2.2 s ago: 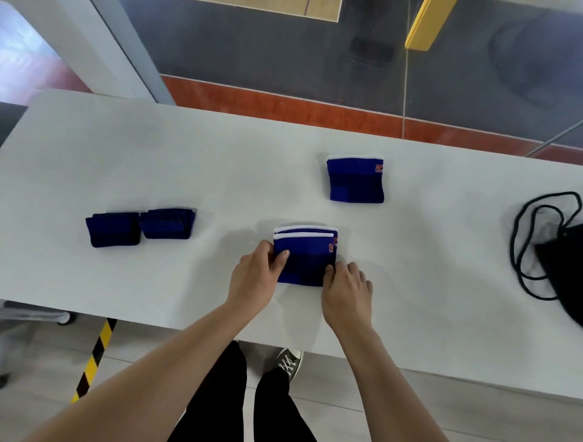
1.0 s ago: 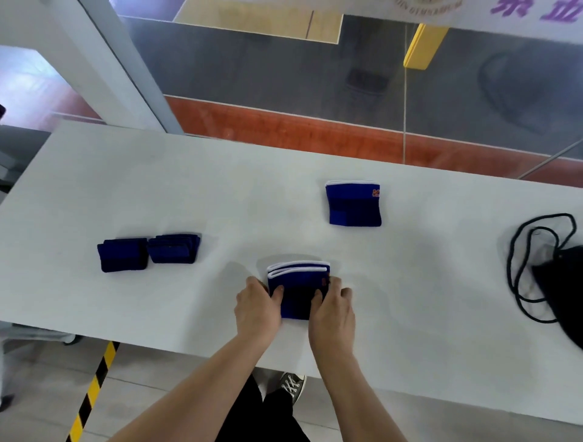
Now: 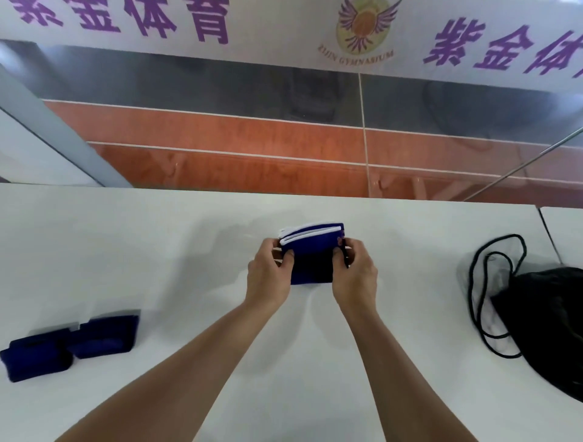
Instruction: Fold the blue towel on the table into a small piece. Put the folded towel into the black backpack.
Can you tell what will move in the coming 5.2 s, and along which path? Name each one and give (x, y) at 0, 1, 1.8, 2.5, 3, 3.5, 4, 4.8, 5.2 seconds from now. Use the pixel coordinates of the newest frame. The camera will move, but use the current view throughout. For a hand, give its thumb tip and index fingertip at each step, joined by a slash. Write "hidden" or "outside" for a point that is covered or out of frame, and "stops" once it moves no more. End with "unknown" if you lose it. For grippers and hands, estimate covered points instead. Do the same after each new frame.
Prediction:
folded blue towel with white trim: (312, 254) (319, 266) (492, 374) outside outside (553, 310) (549, 302) (559, 300) (559, 300)
left hand: (288, 249)/(285, 244) (304, 262)/(303, 273) (492, 379)/(474, 372) outside outside outside/(572, 333) (580, 340)/(576, 320) outside outside
right hand: (342, 248)/(339, 240) (343, 261)/(340, 267) (555, 389)/(547, 383) outside outside outside/(573, 301) outside outside outside

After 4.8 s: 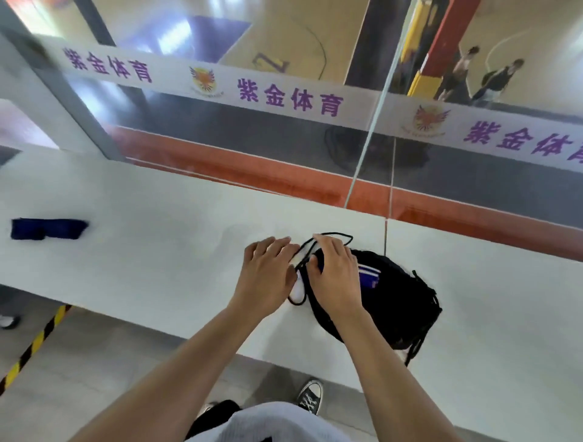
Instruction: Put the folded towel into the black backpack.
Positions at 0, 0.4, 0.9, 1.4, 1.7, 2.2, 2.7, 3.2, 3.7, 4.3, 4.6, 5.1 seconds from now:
small folded navy cloth: (28, 229) (28, 229) (28, 229) (28, 229) (29, 227) (59, 242) (71, 244) (134, 250) (245, 284) (366, 288) (389, 286) hidden
small folded navy cloth: (66, 229) (66, 229) (66, 229) (66, 229) (63, 228) (81, 238) (104, 246) (175, 259) (284, 309) (380, 332) (403, 323) (382, 296)
left hand: (283, 269)/(289, 249) (121, 285)/(125, 258) outside outside outside/(10, 214) (20, 236)/(37, 219) (45, 237)/(40, 229) (110, 250)/(110, 238) (224, 290)/(229, 273) (363, 291)/(369, 274) (386, 290)/(395, 275) (383, 282)/(397, 272)
right hand: (309, 257)/(310, 236) (158, 266)/(157, 239) (37, 255)/(36, 232) (32, 219)/(34, 204) (40, 216)/(49, 205) (57, 230)/(69, 218) (74, 241)/(88, 232) (148, 264)/(161, 250) (263, 314)/(278, 303) (375, 341)/(388, 326) (414, 334)/(418, 310) (403, 301)/(400, 280)

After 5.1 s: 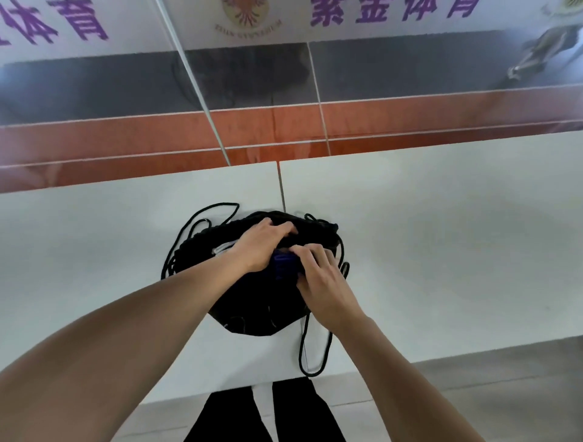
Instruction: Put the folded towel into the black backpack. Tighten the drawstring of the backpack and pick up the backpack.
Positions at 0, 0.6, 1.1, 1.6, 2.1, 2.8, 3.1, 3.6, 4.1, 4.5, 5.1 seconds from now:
black drawstring backpack: (259, 281) (259, 281) (252, 271) (241, 282) (250, 285) (231, 298) (221, 302) (247, 294) (239, 294) (229, 290) (244, 282)
left hand: (282, 251)/(296, 232) (277, 237)/(277, 223) (301, 292)/(290, 268) (265, 305)/(259, 300) (192, 273)/(201, 233) (110, 271)/(114, 274) (14, 272)/(20, 287) (97, 295)/(90, 266) (152, 259)/(157, 254) (72, 226)/(54, 246) (181, 266)/(180, 253)
right hand: (300, 273)/(292, 248) (297, 273)/(298, 257) (306, 244)/(297, 212) (305, 267)/(324, 289) (317, 253)/(324, 241) (334, 265)/(330, 254) (371, 254)/(356, 264) (353, 270)/(361, 248) (303, 254)/(301, 262) (353, 230)/(357, 248) (303, 237)/(309, 252)

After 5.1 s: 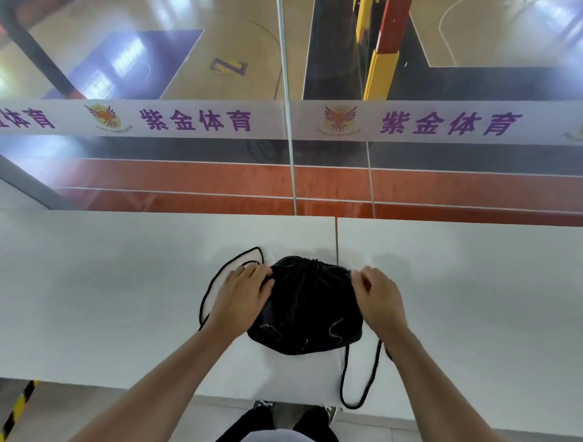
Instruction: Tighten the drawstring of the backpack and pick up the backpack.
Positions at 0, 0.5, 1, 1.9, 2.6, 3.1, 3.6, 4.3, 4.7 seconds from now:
black drawstring backpack: (305, 305) (304, 317) (310, 370) hidden hidden hidden hidden hidden hidden
left hand: (268, 281)/(267, 272) (264, 306)/(270, 299) (272, 304)/(280, 306) unknown
right hand: (358, 277)/(361, 289) (356, 317)/(352, 313) (404, 431)/(404, 431) unknown

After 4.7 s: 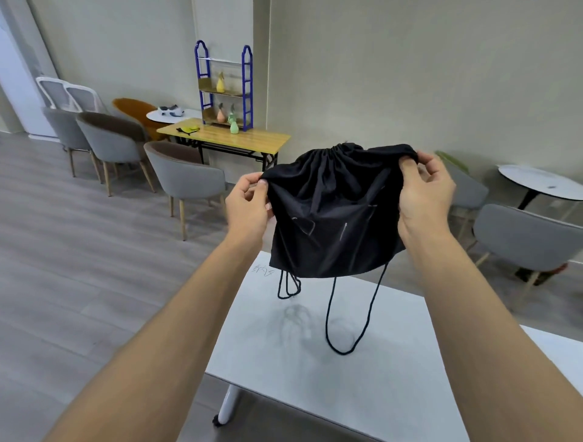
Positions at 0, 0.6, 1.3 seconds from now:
black drawstring backpack: (335, 212) (312, 315) (309, 327)
left hand: (262, 184)/(269, 179) (267, 270)/(268, 270) (299, 329)/(292, 309)
right hand: (403, 158)/(408, 154) (355, 278)/(357, 279) (327, 322)/(333, 307)

